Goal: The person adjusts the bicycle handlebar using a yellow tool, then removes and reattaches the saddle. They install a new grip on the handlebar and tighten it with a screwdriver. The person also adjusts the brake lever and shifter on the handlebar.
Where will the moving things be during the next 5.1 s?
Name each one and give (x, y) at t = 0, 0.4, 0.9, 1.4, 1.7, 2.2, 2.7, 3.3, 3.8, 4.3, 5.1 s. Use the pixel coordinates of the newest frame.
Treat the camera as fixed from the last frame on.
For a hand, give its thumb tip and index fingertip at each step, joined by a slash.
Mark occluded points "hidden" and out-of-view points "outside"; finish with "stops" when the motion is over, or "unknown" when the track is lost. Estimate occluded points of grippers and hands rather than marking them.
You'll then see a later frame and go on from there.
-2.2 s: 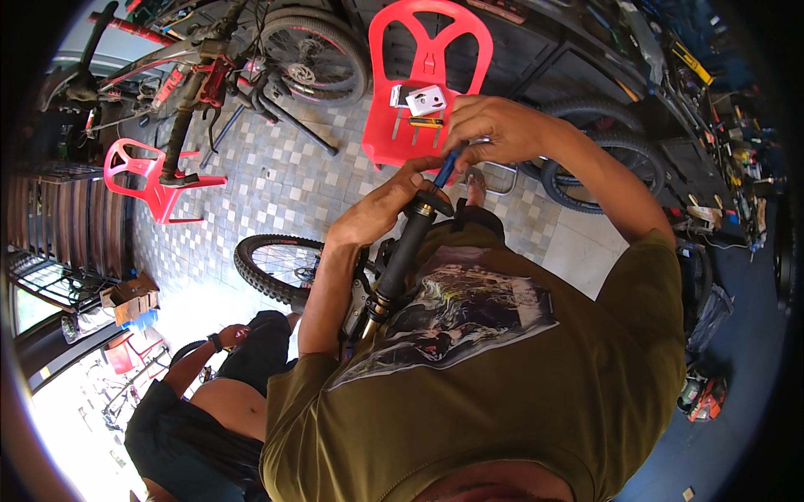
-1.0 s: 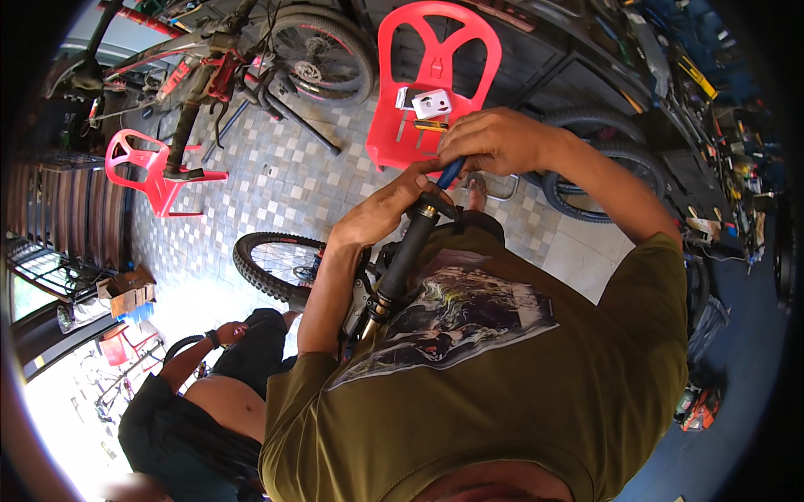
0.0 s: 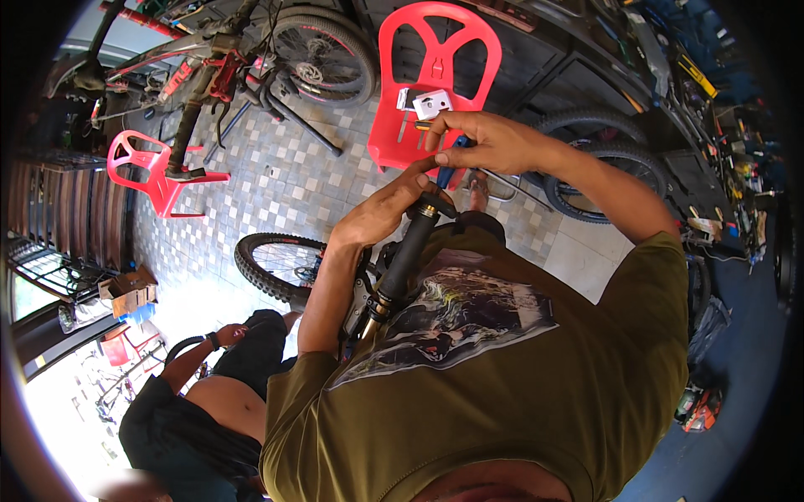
blue T-handle hex wrench: (457, 156) (470, 167) (464, 158) (456, 159) (451, 170) (450, 157) (448, 153) (494, 78) (584, 60) (574, 32) hidden
blue mountain bike with gold handlebar: (366, 307) (367, 306) (365, 304) (365, 303) (365, 304) (366, 307) (367, 310) (362, 308) (363, 305) (389, 339) (401, 363)
left hand: (420, 172)/(438, 165) (418, 168)/(439, 161) (420, 164)/(441, 161) (419, 165)/(443, 161) (420, 168)/(440, 163) (420, 171)/(440, 163) (421, 174)/(439, 167) (391, 182)/(372, 148) (367, 333)/(316, 285) (356, 339)/(319, 315) (346, 326)/(317, 312)
right hand: (438, 158)/(434, 158) (482, 173)/(450, 168) (490, 170)/(449, 167) (474, 167)/(446, 169) (472, 176)/(445, 167) (455, 178)/(449, 164) (444, 171)/(456, 165) (482, 79)/(484, 83) (576, 60)/(587, 59) (574, 31)/(577, 28) (433, 152)/(404, 137)

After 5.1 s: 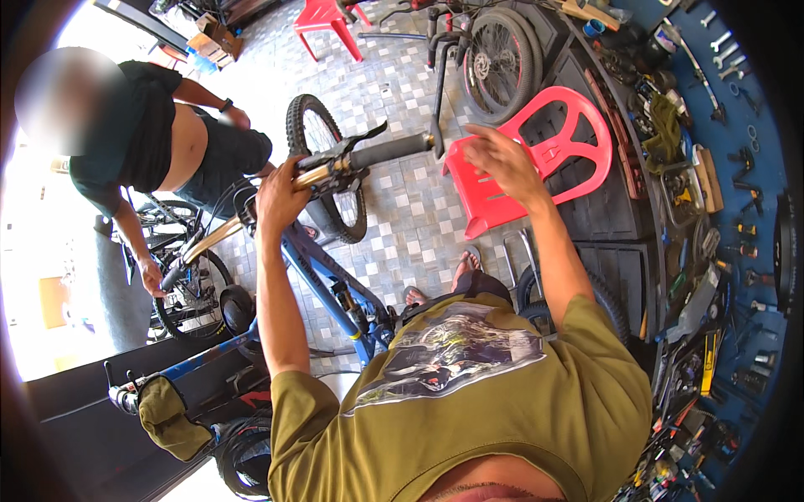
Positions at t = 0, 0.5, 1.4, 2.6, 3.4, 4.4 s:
blue mountain bike with gold handlebar: (299, 248) (287, 277) (322, 275) (307, 269) (310, 277) (296, 269)
left hand: (303, 188)/(301, 160) (300, 190)/(296, 167) (334, 174)/(330, 157) (320, 179)/(306, 157) (317, 182)/(309, 166) (203, 303)/(182, 292)
right hand: (473, 150)/(470, 132) (427, 135)/(428, 145) (420, 149)/(403, 124) (392, 148)/(390, 139) (404, 154)/(410, 143) (407, 143)/(420, 133)

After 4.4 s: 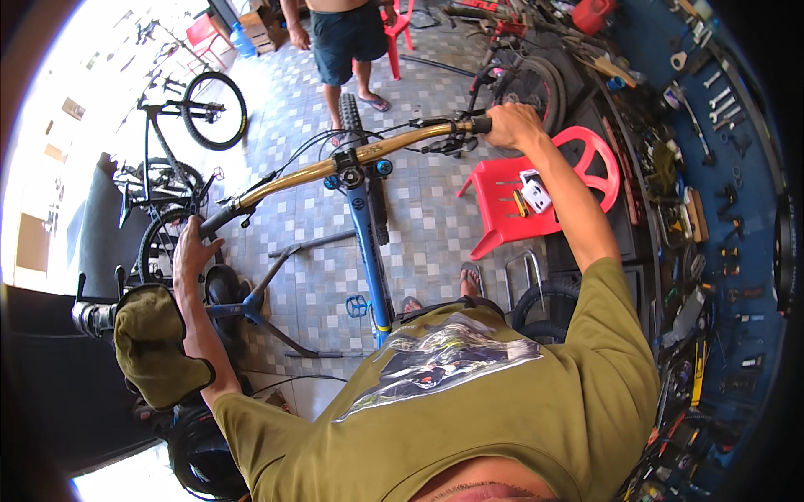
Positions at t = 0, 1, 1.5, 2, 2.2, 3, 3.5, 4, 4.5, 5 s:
blue mountain bike with gold handlebar: (361, 213) (356, 218) (355, 220) (357, 226) (356, 228) (355, 225) (356, 227) (362, 224) (364, 216) (380, 193)
left hand: (222, 242)/(201, 224) (225, 214)/(218, 209) (225, 213)/(215, 201) (226, 212)/(220, 191) (226, 214)/(219, 191) (225, 209)/(216, 194) (223, 208)/(215, 194) (238, 215)/(227, 185) (492, 157)/(469, 130) (472, 164)/(456, 143)
right hand: (484, 130)/(492, 126) (480, 131)/(488, 129) (483, 132)/(488, 126) (483, 133)/(478, 111) (481, 134)/(476, 110) (479, 135)/(478, 114) (480, 135)/(479, 114) (492, 142)/(489, 115) (524, 205)/(544, 171) (648, 245)/(657, 242)

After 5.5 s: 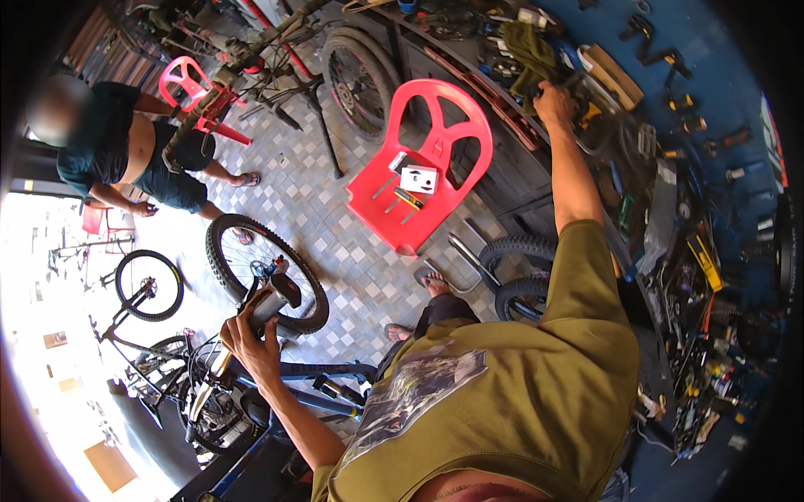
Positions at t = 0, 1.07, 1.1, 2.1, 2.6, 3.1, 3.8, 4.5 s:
blue mountain bike with gold handlebar: (251, 373) (247, 391) (246, 394) (244, 391) (244, 381) (247, 386) (249, 380) (258, 369)
black handlebar end piece: hidden (247, 269) (241, 280) (195, 265) (208, 290) (212, 302) (191, 383) (187, 426)
left hand: (273, 317)/(248, 310) (269, 317)/(238, 315) (268, 317)/(237, 315) (271, 299)/(242, 297) (263, 301)/(240, 283) (217, 307)/(200, 284) (201, 377)/(176, 379) (182, 434)/(176, 421)
right hand: (536, 97)/(540, 85) (261, 284)/(236, 261) (256, 289)/(230, 269) (206, 285)/(183, 260) (215, 301)/(198, 284) (226, 305)/(193, 283) (247, 283)/(243, 263) (256, 265)/(264, 252)

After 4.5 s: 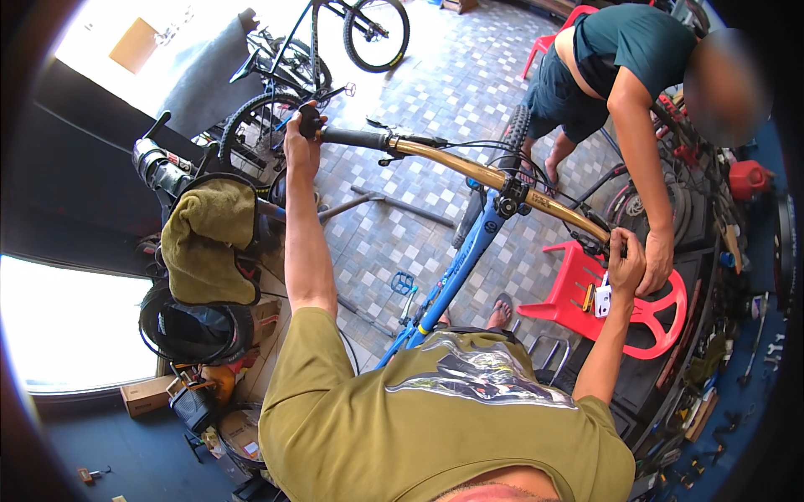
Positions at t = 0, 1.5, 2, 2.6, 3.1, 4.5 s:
left hand: (294, 115)/(311, 103) (288, 127)/(319, 114) (294, 128)/(308, 116) (335, 124)/(309, 125) (347, 114)/(313, 119) (334, 119)/(309, 125)

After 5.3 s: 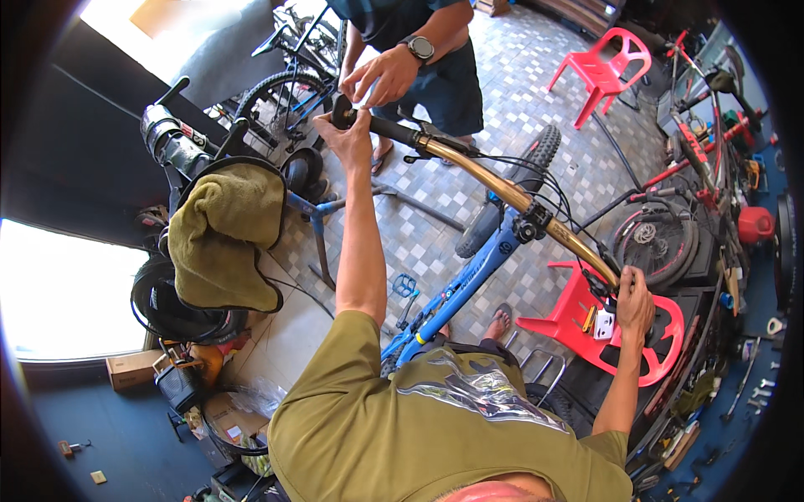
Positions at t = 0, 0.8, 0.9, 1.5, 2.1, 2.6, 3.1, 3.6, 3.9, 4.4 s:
blue mountain bike with gold handlebar: (496, 251) (484, 252) (481, 248) (474, 248) (478, 242) (472, 255) (471, 253) (487, 249) (492, 250) (486, 244)
black handlebar end piece: (342, 110) (349, 113) (349, 112) (348, 126) (354, 125) (344, 139) (344, 139) (344, 139) (344, 139) hidden
left hand: (363, 105)/(339, 115) (364, 110)/(345, 115) (345, 117)/(346, 118) (325, 136)/(344, 129) (325, 131)/(347, 132) (325, 65)/(376, 89) (324, 68)/(382, 90) (319, 122)/(345, 120) (506, 183)/(504, 162) (507, 181)/(493, 169)
right hand: (628, 268)/(629, 271) (514, 234)/(523, 184) (497, 218)/(505, 176) (482, 206)/(497, 194) (486, 206)/(500, 196) (480, 219)/(495, 208) (477, 217)/(493, 205) (470, 185)/(485, 172) (501, 214)/(516, 190) (529, 381)/(538, 372)

